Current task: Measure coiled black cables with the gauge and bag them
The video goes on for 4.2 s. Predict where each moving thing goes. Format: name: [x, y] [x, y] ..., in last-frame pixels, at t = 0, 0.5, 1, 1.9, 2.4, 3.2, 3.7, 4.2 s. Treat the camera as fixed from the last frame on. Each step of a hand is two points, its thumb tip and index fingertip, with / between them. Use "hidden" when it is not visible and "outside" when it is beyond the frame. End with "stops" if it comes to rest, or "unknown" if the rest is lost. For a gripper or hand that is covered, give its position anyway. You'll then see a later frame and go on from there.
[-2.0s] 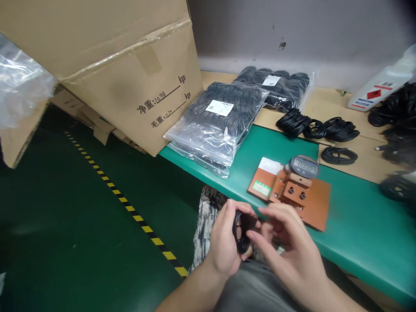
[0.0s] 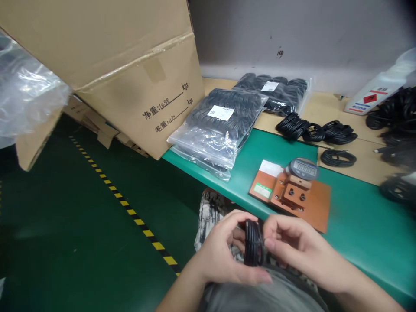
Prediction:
coiled black cable: [254, 243] [249, 237] [251, 234] [263, 236] [277, 225] [278, 211] [275, 208] [275, 208]
left hand: [271, 286]/[258, 224] [259, 278]/[250, 212] [264, 278]/[253, 214] [281, 275]/[264, 211] [287, 243]/[278, 205] [292, 219]/[275, 192] [285, 214]/[267, 189] [283, 212]/[266, 189]
right hand: [261, 240]/[271, 253] [262, 234]/[257, 239] [267, 260]/[267, 277] [271, 228]/[272, 240] [291, 211]/[291, 232] [290, 202]/[289, 230] stops

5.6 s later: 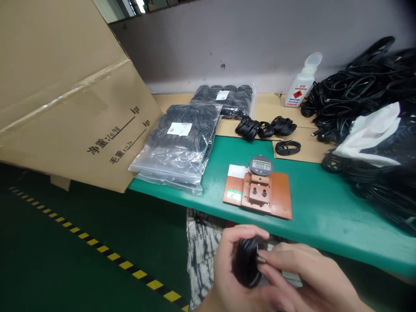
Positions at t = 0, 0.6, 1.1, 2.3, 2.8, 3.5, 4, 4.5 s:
coiled black cable: [248, 261] [246, 249] [245, 243] [255, 261] [261, 275] [246, 242] [249, 245] [253, 249]
left hand: outside/[252, 236] [280, 280]/[253, 231] [255, 248]/[249, 221] [277, 286]/[270, 245] [278, 308]/[289, 286] [242, 250]/[244, 220] [260, 267]/[241, 217] [276, 288]/[252, 222]
right hand: [264, 265]/[260, 264] [263, 239]/[257, 233] [259, 240]/[252, 226] [244, 280]/[235, 234] outside/[241, 275] [259, 236]/[252, 225] [253, 241]/[252, 243] [252, 228]/[258, 229]

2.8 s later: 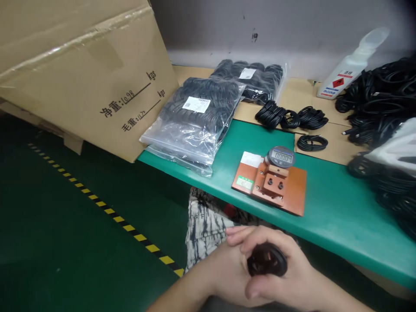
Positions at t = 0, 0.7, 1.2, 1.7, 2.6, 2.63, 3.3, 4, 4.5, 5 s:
coiled black cable: [267, 261] [255, 228] [255, 231] [260, 235] [260, 212] [261, 210] [263, 204] stops
left hand: [280, 292]/[295, 276] [250, 234]/[254, 206] [264, 253]/[250, 204] [280, 274]/[261, 210] [271, 238]/[271, 191] [270, 237]/[270, 190] [274, 230]/[271, 184] [272, 228]/[267, 182] stops
right hand: [252, 296]/[247, 257] [269, 225]/[264, 212] [259, 228]/[258, 230] [262, 215]/[266, 218] [267, 197]/[270, 221] [268, 196]/[270, 220] [271, 192]/[273, 219] [271, 191]/[272, 214] stops

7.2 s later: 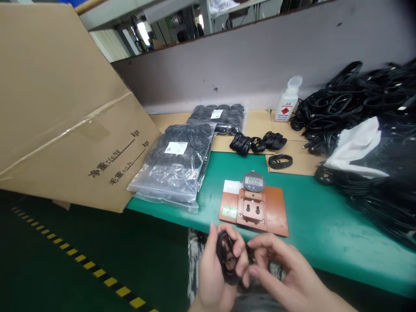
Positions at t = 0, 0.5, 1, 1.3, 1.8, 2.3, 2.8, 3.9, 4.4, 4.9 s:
coiled black cable: [228, 257] [231, 264] [234, 308] [229, 285] [268, 309] [297, 306] [237, 214] [216, 163] [215, 166] [212, 163]
left hand: [214, 224]/[234, 241] [234, 246]/[233, 241] [216, 279]/[237, 294] outside/[222, 247] outside/[258, 262] outside/[299, 289] [251, 235]/[238, 204] [221, 166]/[214, 159] [215, 171]/[208, 160] [216, 167]/[213, 163]
right hand: [251, 265]/[248, 254] [263, 279]/[260, 257] outside/[237, 279] outside/[247, 273] outside/[280, 296] outside/[308, 283] [336, 244]/[309, 225] [277, 168]/[272, 167] [273, 170]/[272, 168] [273, 172]/[271, 169]

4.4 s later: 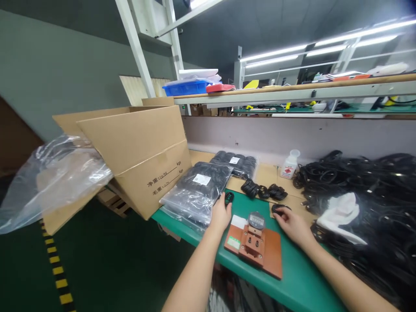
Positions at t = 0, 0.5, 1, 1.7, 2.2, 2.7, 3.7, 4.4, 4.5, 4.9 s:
coiled black cable: [281, 210] [278, 203] [250, 250] [241, 273] [245, 272] [243, 277] [247, 282] [250, 272] stops
left hand: [229, 203]/[225, 192] [230, 199]/[228, 196] [248, 251]/[252, 252] [244, 274]/[250, 281] [253, 285]/[238, 269] [246, 278]/[246, 270] [253, 276]/[254, 277] [254, 260]/[250, 281] [254, 258]/[250, 279] [254, 256]/[249, 276]
right hand: [275, 213]/[275, 212] [274, 213]/[273, 212] [259, 278]/[250, 276] [258, 285]/[247, 274] [260, 277]/[259, 287] [254, 281]/[250, 278] [263, 295]/[251, 288] [263, 286]/[254, 273] [263, 282]/[255, 271] [263, 281]/[255, 269]

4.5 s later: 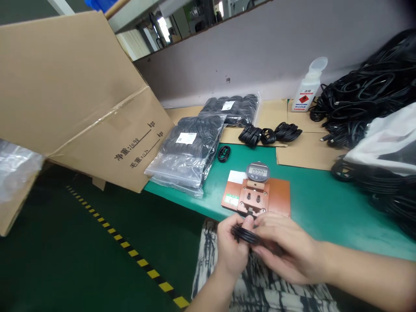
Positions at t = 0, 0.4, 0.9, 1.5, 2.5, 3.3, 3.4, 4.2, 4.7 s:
coiled black cable: [246, 235] [248, 232] [248, 225] [249, 224] [248, 220] [245, 233] [245, 234] [247, 241] [245, 239]
left hand: [251, 218]/[247, 239] [251, 216]/[246, 237] [251, 214]/[247, 236] [250, 214]/[249, 233] [247, 211]/[246, 232] [248, 231]/[248, 229] [250, 235]/[252, 230] [240, 241]/[248, 232] [244, 235]/[247, 234]
right hand: [261, 247]/[249, 239] [261, 243]/[249, 236] [267, 235]/[256, 232] [268, 226]/[263, 238] [267, 223]/[260, 233] [256, 243]/[257, 243] stops

